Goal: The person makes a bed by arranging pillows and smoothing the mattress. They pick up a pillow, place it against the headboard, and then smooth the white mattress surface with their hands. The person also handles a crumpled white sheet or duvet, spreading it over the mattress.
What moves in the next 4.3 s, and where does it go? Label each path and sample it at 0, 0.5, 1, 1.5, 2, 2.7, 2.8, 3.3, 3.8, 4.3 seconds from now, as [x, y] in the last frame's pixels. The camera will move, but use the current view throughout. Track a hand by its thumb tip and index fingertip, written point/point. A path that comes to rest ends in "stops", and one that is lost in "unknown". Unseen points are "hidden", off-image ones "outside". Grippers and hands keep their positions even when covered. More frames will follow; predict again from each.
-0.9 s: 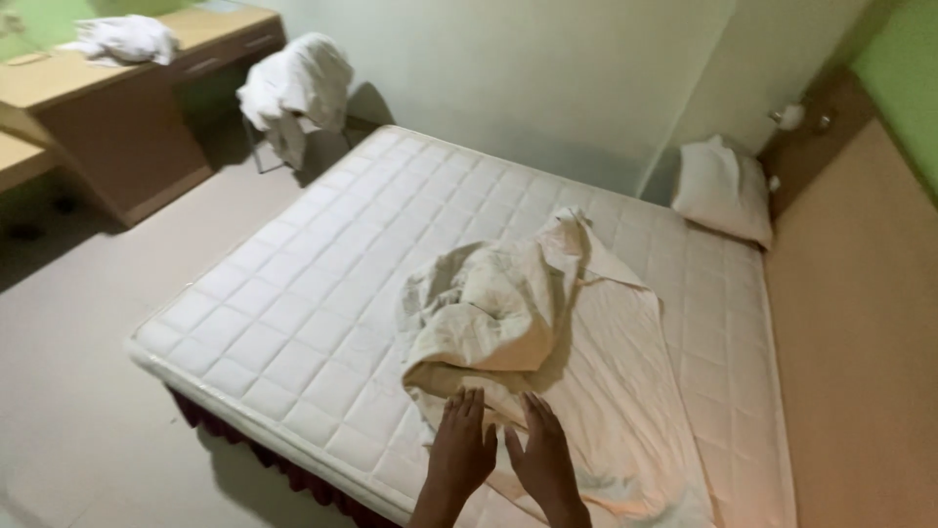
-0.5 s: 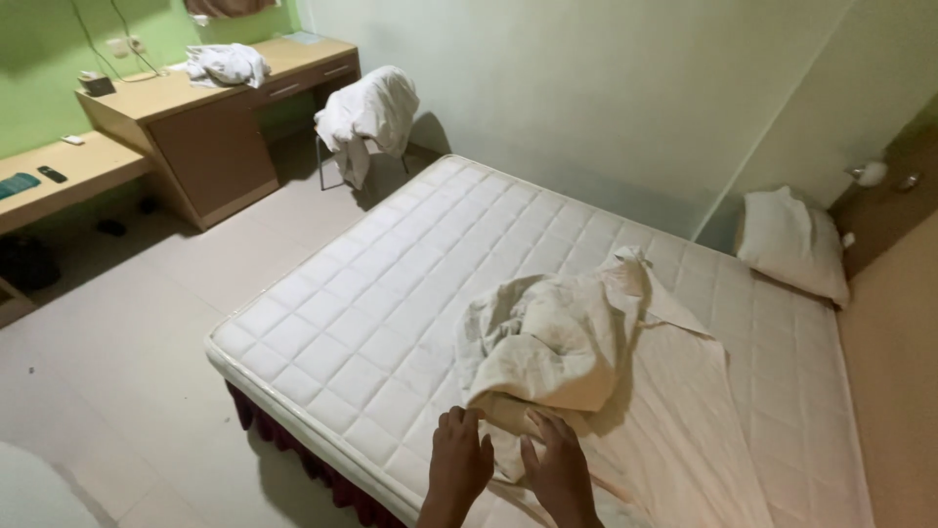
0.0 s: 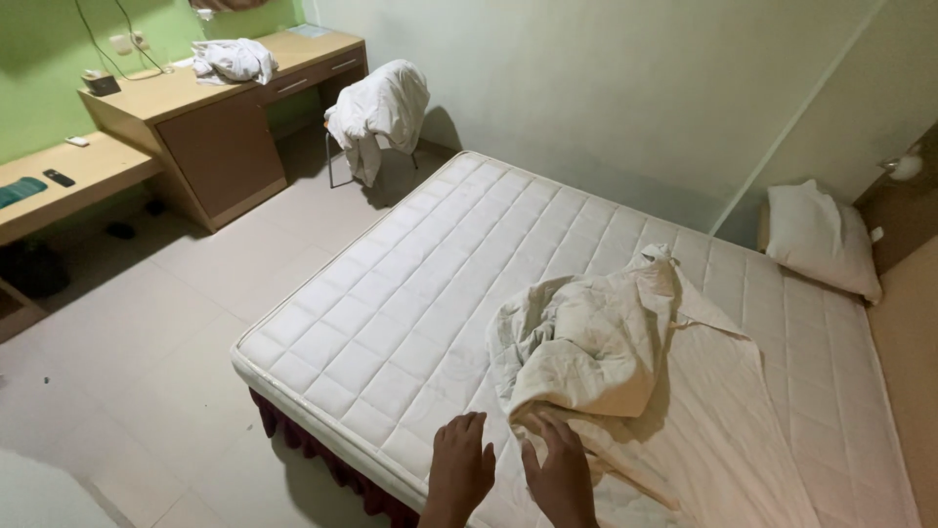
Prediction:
left hand: [490, 447]/[482, 411] [501, 430]/[494, 396] [492, 400]/[497, 372] [458, 380]/[466, 354] [423, 357]/[428, 332] [354, 311]/[364, 290] [346, 306]/[356, 286] [319, 296]/[329, 276] [308, 275]/[317, 257] [274, 241]/[285, 227]
right hand: [526, 439]/[534, 413] [538, 420]/[546, 396] [522, 406]/[540, 386] [467, 387]/[491, 366] [433, 359]/[449, 340] [362, 313]/[382, 297] [354, 308]/[376, 291] [337, 294]/[359, 279] [316, 271]/[335, 259] [275, 239]/[294, 230]

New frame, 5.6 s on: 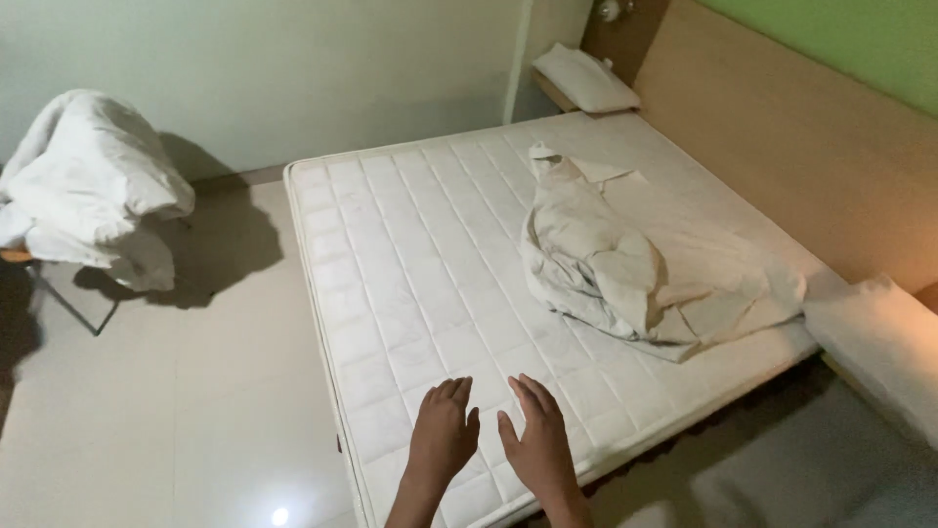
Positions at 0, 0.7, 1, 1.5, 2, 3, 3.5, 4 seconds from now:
left hand: [473, 411]/[466, 378] [457, 485]/[461, 446] [446, 485]/[452, 446] [388, 467]/[401, 432] [347, 464]/[365, 428] [265, 383]/[285, 348] [245, 357]/[267, 325] [235, 358]/[260, 329]
right hand: [501, 413]/[513, 379] [490, 488]/[514, 455] [482, 498]/[509, 463] [412, 491]/[445, 463] [364, 488]/[400, 461] [270, 397]/[308, 373] [244, 371]/[280, 352] [242, 360]/[279, 344]

